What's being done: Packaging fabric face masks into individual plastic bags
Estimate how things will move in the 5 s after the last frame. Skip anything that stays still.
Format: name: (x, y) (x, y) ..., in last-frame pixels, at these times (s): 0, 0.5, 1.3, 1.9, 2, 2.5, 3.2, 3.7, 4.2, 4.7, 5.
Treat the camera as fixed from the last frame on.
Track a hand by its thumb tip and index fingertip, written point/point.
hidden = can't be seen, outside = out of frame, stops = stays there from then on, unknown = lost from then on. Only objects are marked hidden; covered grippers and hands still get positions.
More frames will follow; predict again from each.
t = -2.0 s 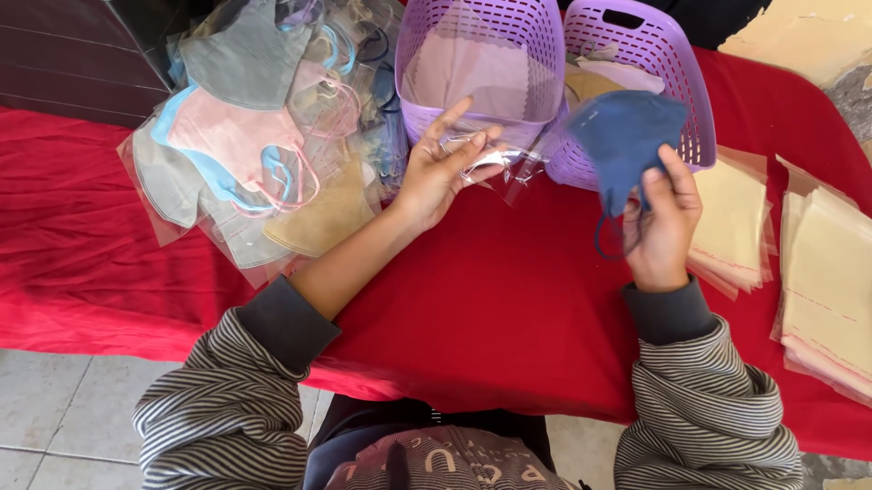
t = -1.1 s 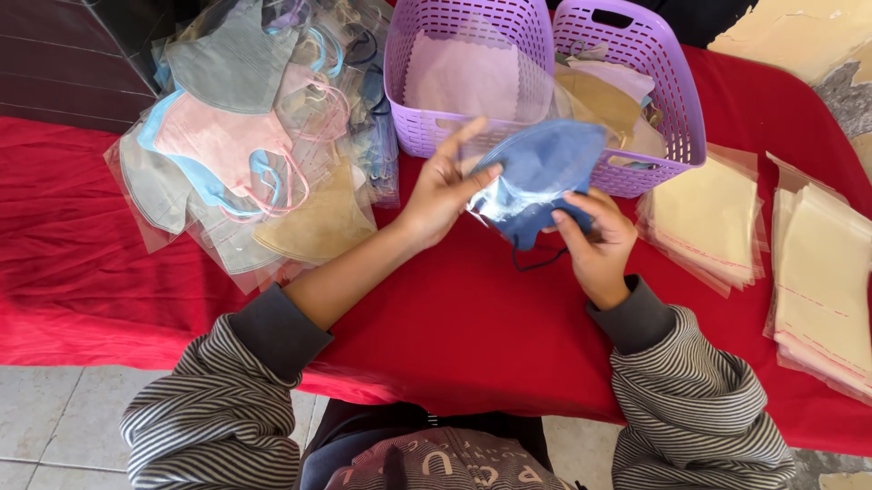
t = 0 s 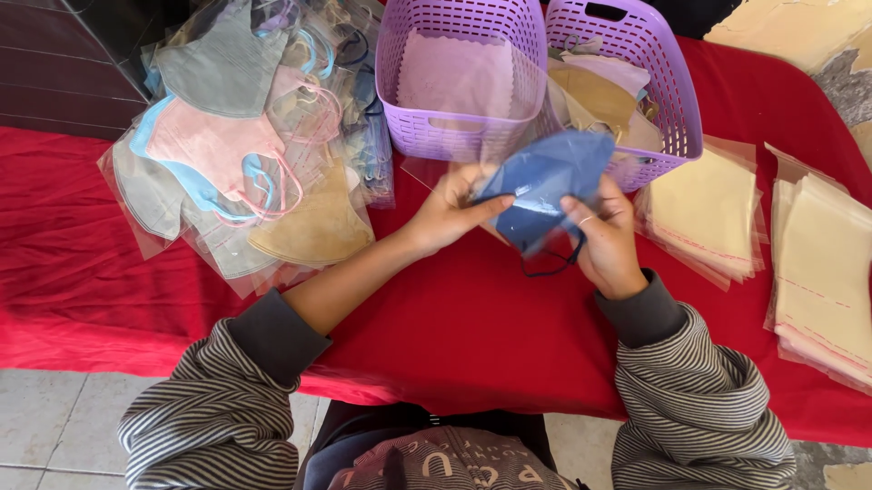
dark blue face mask: (545, 184) (545, 194) (550, 183) (539, 192) (538, 194) (531, 200) (226, 60) (213, 75) (202, 71) (207, 88) (207, 88)
clear plastic bag: (504, 157) (544, 180) (567, 180) (544, 196) (548, 196) (548, 203) (240, 63) (240, 75) (235, 68) (228, 84) (228, 84)
clear plastic bag: hidden hidden hidden hidden hidden hidden (691, 192) (687, 190) (690, 180) (610, 168) (536, 193)
left hand: (517, 202)/(518, 179) (518, 199)/(521, 178) (503, 186)/(510, 176) (499, 200)/(499, 186) (504, 206)/(504, 189) (507, 201)/(508, 188) (194, 54)/(166, 24) (284, 61)/(258, 42) (247, 30)/(230, 51) (497, 192)/(490, 178) (517, 223)/(520, 196)
right hand: (557, 196)/(574, 177) (550, 198)/(560, 186) (547, 205)/(571, 183) (536, 220)/(554, 194) (535, 212)/(557, 186) (531, 223)/(552, 203) (729, 155)/(729, 160) (676, 190)/(690, 185) (730, 171)/(729, 166) (605, 168)/(600, 168) (524, 200)/(524, 194)

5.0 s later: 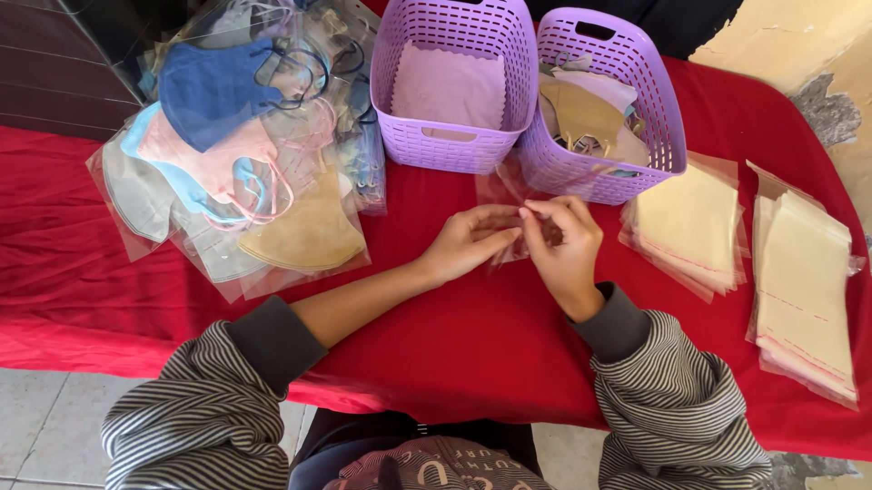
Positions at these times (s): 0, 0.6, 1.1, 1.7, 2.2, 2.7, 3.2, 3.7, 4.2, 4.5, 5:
tan face mask: (580, 112) (580, 112) (579, 107) (632, 148) (546, 219) (557, 204) (556, 202) (563, 204) (554, 209) (551, 195) (550, 196)
clear plastic bag: (538, 204) (523, 190) (526, 187) (476, 138) (462, 118) (499, 150) (512, 169) (524, 174) (519, 190) (518, 183) (527, 170)
left hand: (519, 233)/(521, 207) (500, 214)/(503, 199) (502, 213)/(506, 199) (474, 171)/(478, 161) (468, 157)/(467, 153) (512, 209)/(510, 179) (505, 208)/(513, 181) (520, 221)/(529, 200) (516, 216)/(524, 197) (516, 219)/(523, 203) (519, 234)/(525, 220)
right hand: (526, 211)/(527, 205) (588, 134)/(592, 115) (580, 135)/(570, 131) (655, 164)/(667, 153) (568, 231)/(586, 210) (572, 209)/(621, 190) (572, 207)/(587, 208) (559, 205)/(572, 205) (545, 213)/(577, 194) (560, 210)/(581, 199) (551, 207)/(572, 185)

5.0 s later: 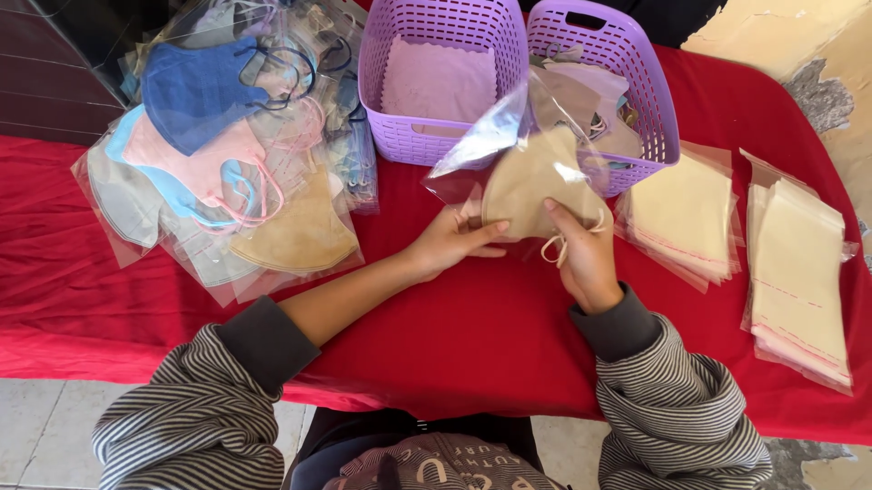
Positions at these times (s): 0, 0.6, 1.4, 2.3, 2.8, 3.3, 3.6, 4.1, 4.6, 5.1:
tan face mask: (537, 186) (536, 209) (516, 212) (227, 66) (216, 60) (191, 71) stops
clear plastic bag: (515, 161) (527, 208) (526, 209) (230, 62) (219, 59) (198, 59) stops
clear plastic bag: hidden hidden hidden (681, 204) (675, 198) (575, 192) (494, 205) (489, 162) (477, 161) (472, 156)
left hand: (509, 226)/(514, 212) (487, 199)/(487, 187) (497, 211)/(494, 192) (199, 56)/(185, 28) (241, 44)/(225, 38) (511, 229)/(508, 175) (477, 187)/(491, 167) (479, 186)/(471, 148) (481, 185)/(475, 159) (481, 183)/(474, 157)
right hand: (539, 198)/(561, 175) (559, 205)/(575, 189) (545, 222)/(562, 198) (633, 206)/(659, 214) (683, 180)/(683, 178) (554, 194)/(558, 191) (496, 226)/(495, 198) (534, 197)/(535, 187) (609, 95)/(619, 79) (560, 131)/(569, 93)

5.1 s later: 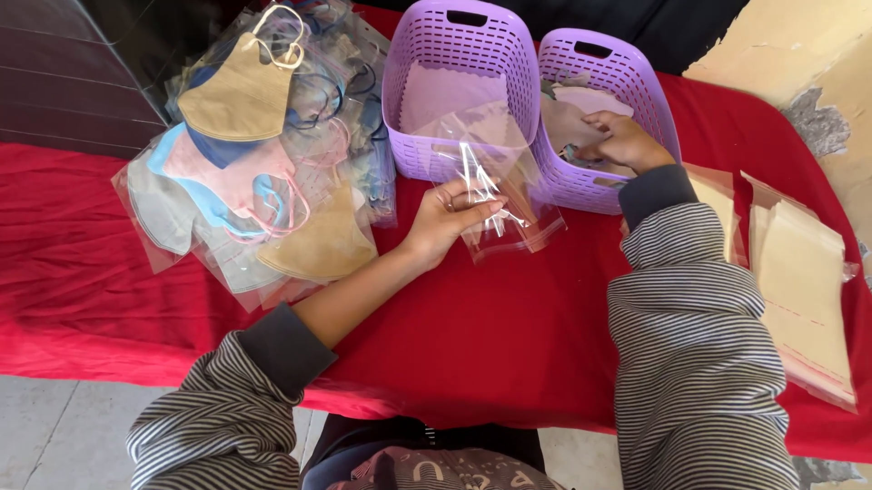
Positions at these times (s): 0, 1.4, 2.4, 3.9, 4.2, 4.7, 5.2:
pale pink face mask: (570, 125) (582, 217) (554, 221) (530, 233) (521, 224) (523, 223) (527, 218)
clear plastic bag: (493, 181) (461, 166) (485, 202) (500, 211) (487, 183) (496, 191) (517, 204)
left hand: (501, 206)/(494, 181) (477, 182)/(468, 161) (497, 206)/(499, 185) (514, 235)/(526, 223) (504, 224)/(514, 218) (510, 231)/(523, 224) (507, 223)/(510, 208)
right hand: (574, 156)/(582, 121) (609, 213)/(617, 200) (578, 222)/(595, 202) (551, 230)/(597, 193) (552, 230)/(616, 194) (550, 227)/(648, 194) (563, 221)/(577, 216)

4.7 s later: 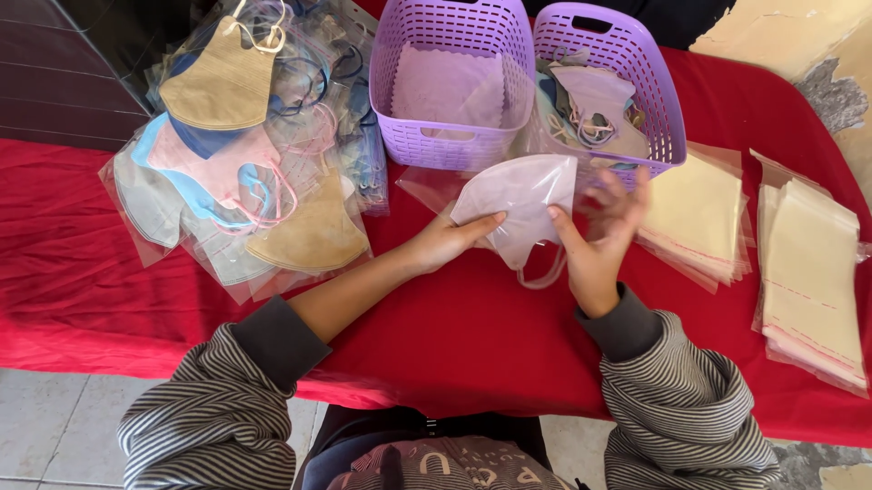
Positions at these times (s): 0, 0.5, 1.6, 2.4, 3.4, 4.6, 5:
pale pink face mask: (518, 201) (523, 197) (516, 213) (213, 65) (196, 89) stops
clear plastic bag: (490, 170) (513, 184) (532, 210) (209, 69) (187, 79) stops
lavender face mask: (597, 93) (597, 93) (597, 93) (597, 93) (597, 93) (598, 92) (625, 87)
clear plastic bag: hidden hidden (692, 213) (685, 201) (506, 180) (490, 177) (489, 178)
left hand: (505, 211)/(520, 204) (503, 203)/(507, 189) (505, 226)/(506, 210) (207, 98)/(152, 51) (521, 221)/(515, 170) (483, 187)/(475, 139) (481, 186)/(478, 142)
right hand: (547, 206)/(648, 170) (561, 200)/(575, 195) (551, 211)/(563, 197) (659, 196)/(670, 204) (495, 234)/(495, 214) (613, 120)/(613, 110) (657, 73)/(663, 69)

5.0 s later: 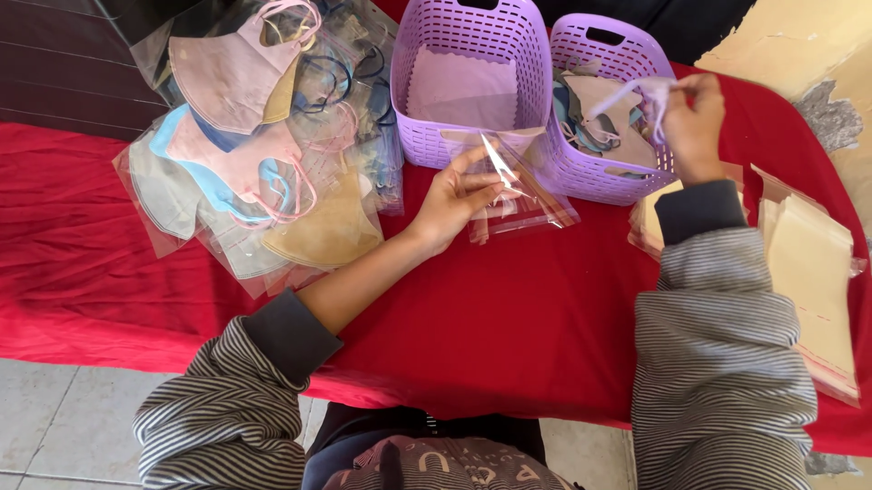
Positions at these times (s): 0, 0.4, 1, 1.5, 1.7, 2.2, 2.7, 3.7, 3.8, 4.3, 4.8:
lavender face mask: (638, 98) (613, 144) (593, 165) (591, 183) (556, 218) (546, 250) (540, 220) (536, 238) (533, 239) (535, 233) (550, 230)
clear plastic bag: (510, 181) (510, 181) (503, 180) (465, 148) (475, 146) (506, 171) (523, 183) (532, 210) (535, 216) (523, 197) (530, 189)
left hand: (500, 189)/(498, 145) (500, 187)/(496, 143) (499, 184)/(488, 138) (474, 157)/(454, 114) (464, 150)/(444, 108) (492, 179)/(482, 132) (505, 197)/(496, 150) (525, 227)/(531, 179) (527, 235)/(535, 187) (527, 223)/(532, 181) (528, 239)/(535, 228)
right hand: (670, 86)/(676, 82) (669, 157)/(666, 151) (624, 184)/(628, 180) (608, 210)/(615, 191) (579, 230)/(581, 213) (572, 245)/(565, 233) (563, 238)/(570, 212) (555, 262)/(563, 204) (553, 263)/(567, 204) (556, 245)/(591, 208) (561, 228)/(571, 218)

